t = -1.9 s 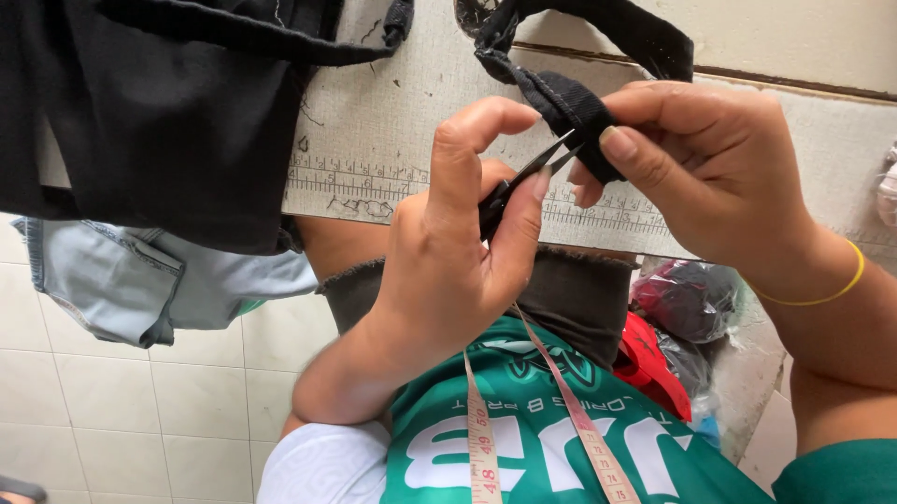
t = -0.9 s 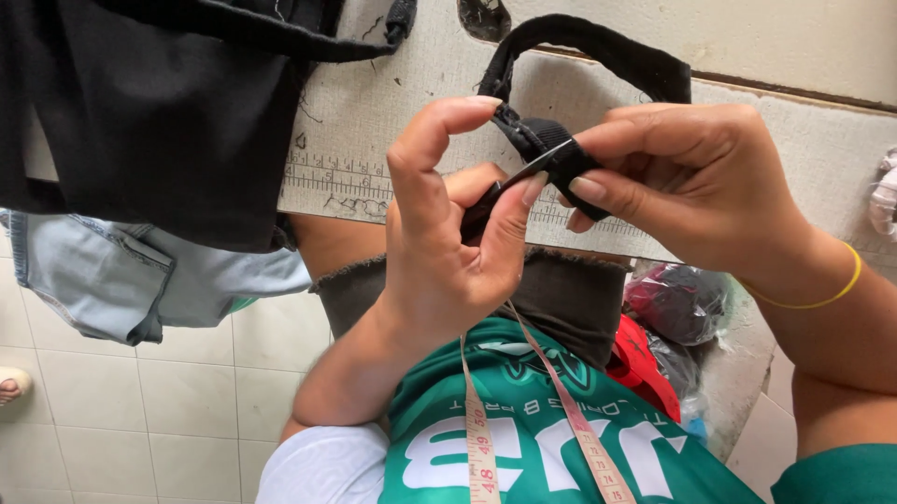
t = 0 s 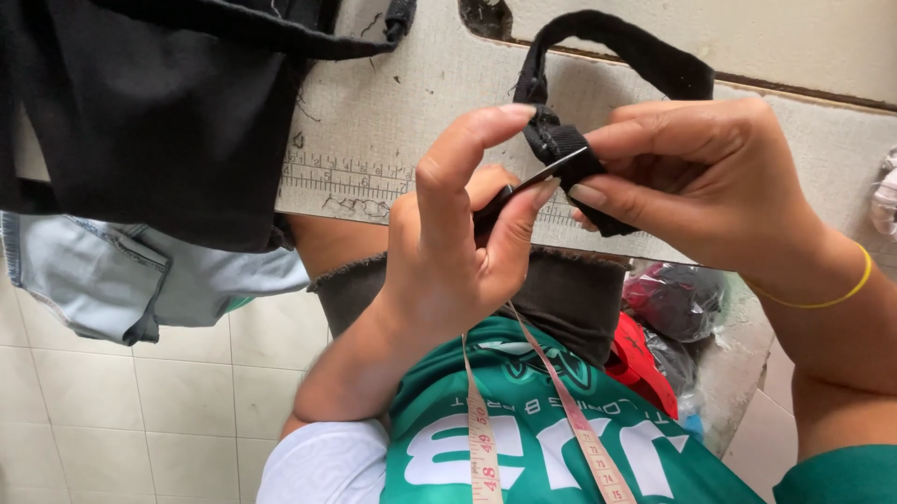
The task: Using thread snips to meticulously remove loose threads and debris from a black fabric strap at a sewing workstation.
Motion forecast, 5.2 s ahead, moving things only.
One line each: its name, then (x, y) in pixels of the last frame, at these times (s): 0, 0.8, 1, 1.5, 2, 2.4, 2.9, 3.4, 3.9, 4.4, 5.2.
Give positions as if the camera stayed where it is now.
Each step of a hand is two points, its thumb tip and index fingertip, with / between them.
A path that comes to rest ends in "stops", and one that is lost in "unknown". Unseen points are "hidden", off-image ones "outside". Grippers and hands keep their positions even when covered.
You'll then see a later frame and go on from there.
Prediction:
black fabric strap loop: (568, 119) (573, 105) (569, 106) (566, 110) (567, 112) (566, 115) (563, 128) (567, 120) (577, 131) (578, 133) (570, 148)
black thread snips: (521, 190) (508, 197) (504, 194) (506, 202) (521, 194) (519, 178) (503, 192) (516, 187) (515, 179) (515, 179) (498, 184)
left hand: (537, 184)/(495, 128) (525, 200)/(520, 188) (520, 197)/(518, 186) (529, 201)/(507, 136) (544, 192)/(508, 120) (543, 177)/(517, 83) (533, 192)/(487, 132) (532, 185)/(504, 95) (550, 172)/(495, 87) (552, 178)/(498, 51) (534, 174)/(461, 34)
right hand: (578, 197)/(568, 163) (595, 146)/(577, 138) (593, 150)/(583, 145) (582, 169)/(589, 142) (588, 158)/(582, 152) (561, 198)/(547, 178) (570, 219)/(567, 200) (563, 190)/(552, 174) (585, 201)/(569, 172) (581, 202)/(559, 183) (575, 212)/(536, 191)

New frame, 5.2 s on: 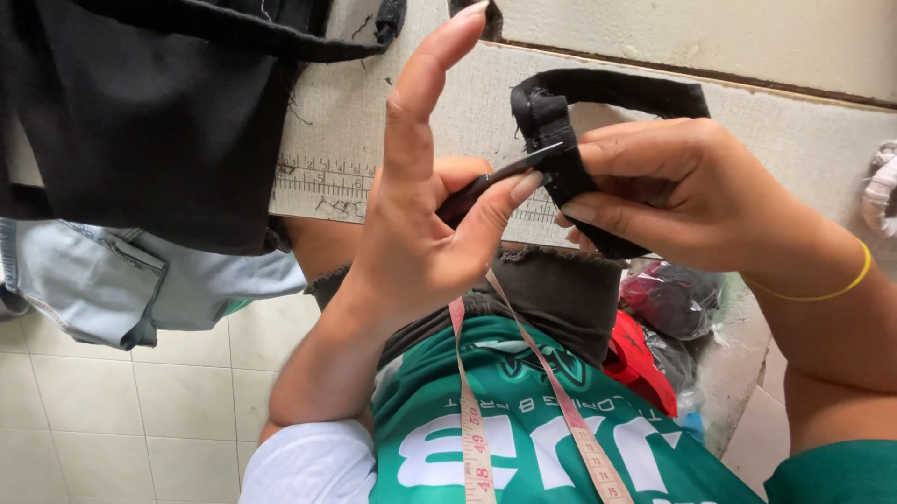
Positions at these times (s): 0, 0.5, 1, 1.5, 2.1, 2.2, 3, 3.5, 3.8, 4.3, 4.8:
black fabric strap loop: (563, 146) (594, 108) (659, 100) (657, 77) (640, 80) (658, 68) (607, 117) (547, 184) (574, 169) (568, 161) (538, 101)
black thread snips: (491, 182) (363, 113) (454, 42) stops
left hand: (527, 172)/(451, 32) (408, 120)/(361, 25) (612, 182)/(641, 128) (590, 119)/(585, 52) (572, 107)/(578, 51) (572, 111)/(597, 90) (603, 149)/(587, 131) (504, 211)/(515, 191) (584, 185)/(596, 187) (428, 193)/(459, 192) (490, 191)/(371, 155)
right hand: (569, 209)/(530, 189) (608, 160)/(557, 136) (620, 171)/(621, 138) (622, 171)/(630, 124) (619, 138)/(637, 121) (599, 134)/(623, 117) (667, 77)/(634, 75) (620, 140)/(603, 74) (600, 145)/(580, 112) (696, 44)/(672, 27) (612, 94)/(666, 80)

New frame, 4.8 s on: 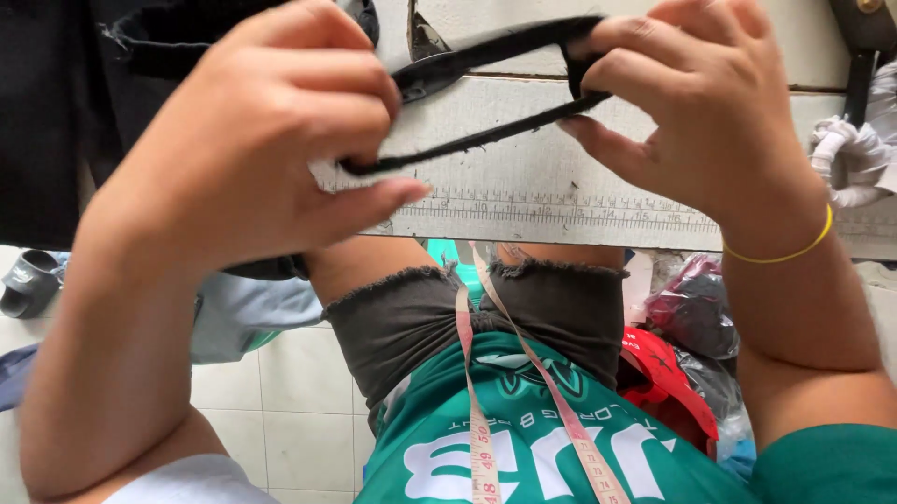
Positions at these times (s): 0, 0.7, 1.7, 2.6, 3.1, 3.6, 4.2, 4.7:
black fabric strap loop: (484, 119) (529, 151) (557, 140) (534, 120) (475, 105) (491, 97) (569, 192) (556, 104)
left hand: (444, 190)/(345, 168) (502, 193)/(434, 210) (569, 87)/(547, 102) (516, 106)/(511, 84) (449, 78)/(456, 45) (528, 136)/(528, 134) (503, 158)/(512, 194) (529, 142)/(527, 142)
right hand: (556, 111)/(599, 94) (597, 144)/(604, 119) (614, 182)/(605, 97) (700, 23)/(687, 52) (754, 18)/(767, 73) (610, 82)/(610, 63) (644, 139)/(669, 176) (622, 97)/(601, 89)

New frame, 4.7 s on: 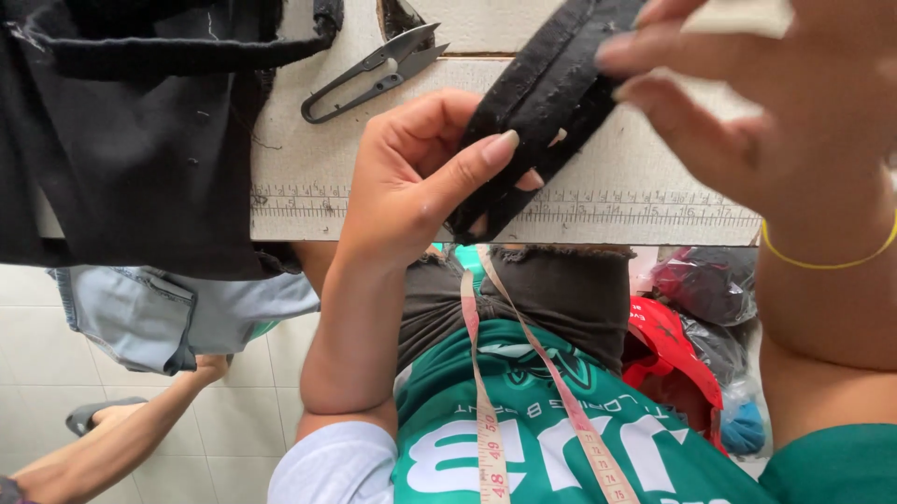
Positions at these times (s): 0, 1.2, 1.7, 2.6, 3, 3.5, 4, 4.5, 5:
black fabric strap loop: (544, 101) (537, 100) (524, 99) (501, 90) (470, 152) (499, 105) (536, 113) (530, 98) (526, 104)
left hand: (512, 148)/(512, 145) (504, 151)/(510, 124) (497, 145)/(502, 113) (452, 109)/(453, 45) (392, 93)/(344, 30) (399, 99)/(337, 32) (505, 127)/(494, 135) (517, 144)/(522, 129) (530, 150)/(531, 137)
right hand: (621, 91)/(597, 79) (613, 67)/(602, 78) (593, 118)/(588, 130) (614, 53)/(632, 50) (530, 200)/(525, 189) (592, 126)/(587, 116) (564, 137)/(569, 162) (568, 114)/(561, 105) (577, 98)/(569, 103)

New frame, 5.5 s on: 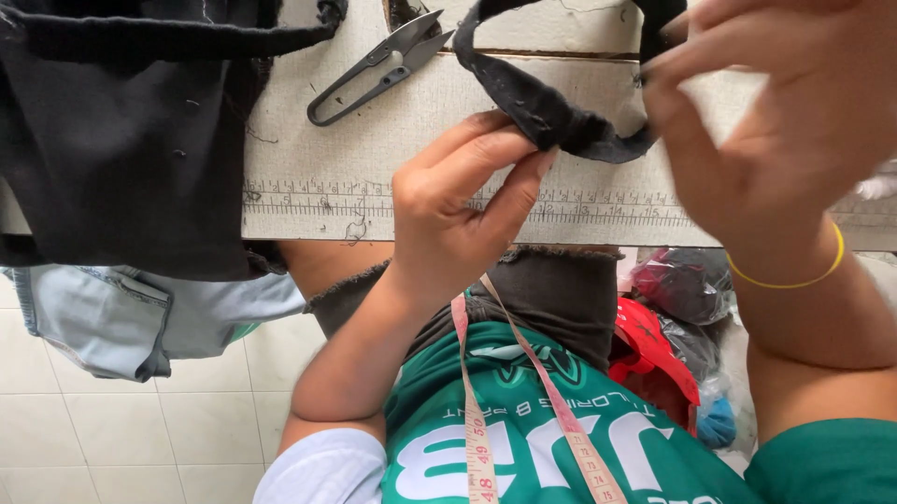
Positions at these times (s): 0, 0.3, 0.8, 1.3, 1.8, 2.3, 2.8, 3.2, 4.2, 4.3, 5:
black fabric strap loop: (554, 106) (538, 97) (559, 110) (549, 116) (545, 113) (554, 117) (559, 123) (554, 119) (573, 129) (577, 134) (593, 131)
left hand: (546, 155)/(549, 140) (544, 154)/(555, 140) (544, 152)/(546, 138) (509, 158)/(537, 166) (519, 157)/(543, 137) (514, 146)/(505, 111) (533, 144)/(526, 140) (508, 94)/(500, 70) (514, 115)/(511, 93) (548, 120)/(543, 108) (568, 111)/(550, 112)
right hand: (665, 69)/(671, 71) (566, 105)/(561, 112) (653, 53)/(651, 42) (559, 134)/(556, 114) (570, 132)/(554, 110) (567, 134)/(555, 107) (571, 165)/(552, 118) (562, 142)/(554, 114) (656, 118)/(614, 100) (637, 124)/(603, 89) (620, 134)/(610, 55)

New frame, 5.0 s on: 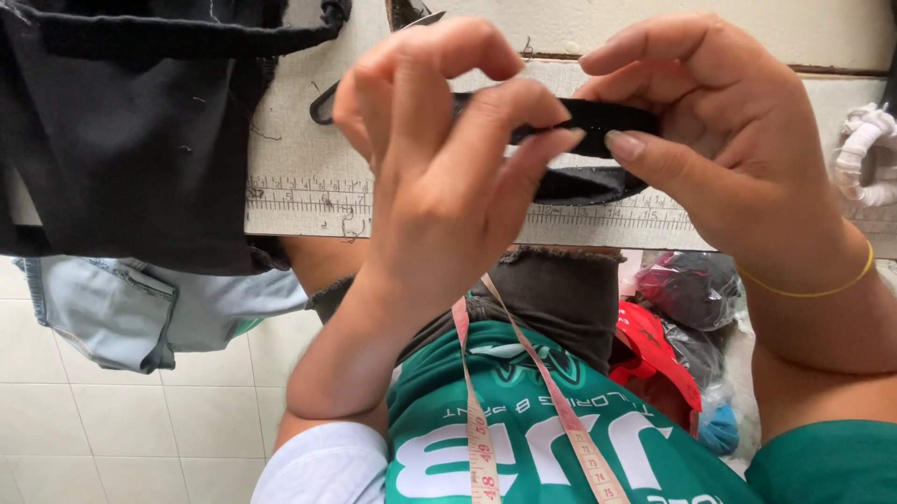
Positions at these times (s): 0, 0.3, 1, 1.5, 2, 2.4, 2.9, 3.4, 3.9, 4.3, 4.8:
black fabric strap loop: (586, 134) (581, 131) (573, 125) (582, 130) (585, 132) (610, 138) (553, 146) (565, 114) (581, 98) (577, 100) (560, 105)
left hand: (558, 115)/(541, 116) (554, 109)/(536, 111) (520, 86)/(505, 90) (545, 99)/(530, 103) (548, 95)/(530, 102) (580, 106)/(567, 127) (489, 99)/(497, 79) (507, 166)/(500, 156) (526, 155)/(525, 143) (514, 127)/(509, 119) (520, 142)/(521, 58)
right hand: (613, 138)/(606, 60) (603, 146)/(606, 56) (601, 152)/(609, 53) (593, 159)/(606, 43) (591, 164)/(609, 32) (584, 171)/(600, 31) (615, 143)/(637, 30) (615, 122)/(592, 107) (572, 121)/(554, 127) (664, 79)/(693, 65) (579, 99)/(564, 117)

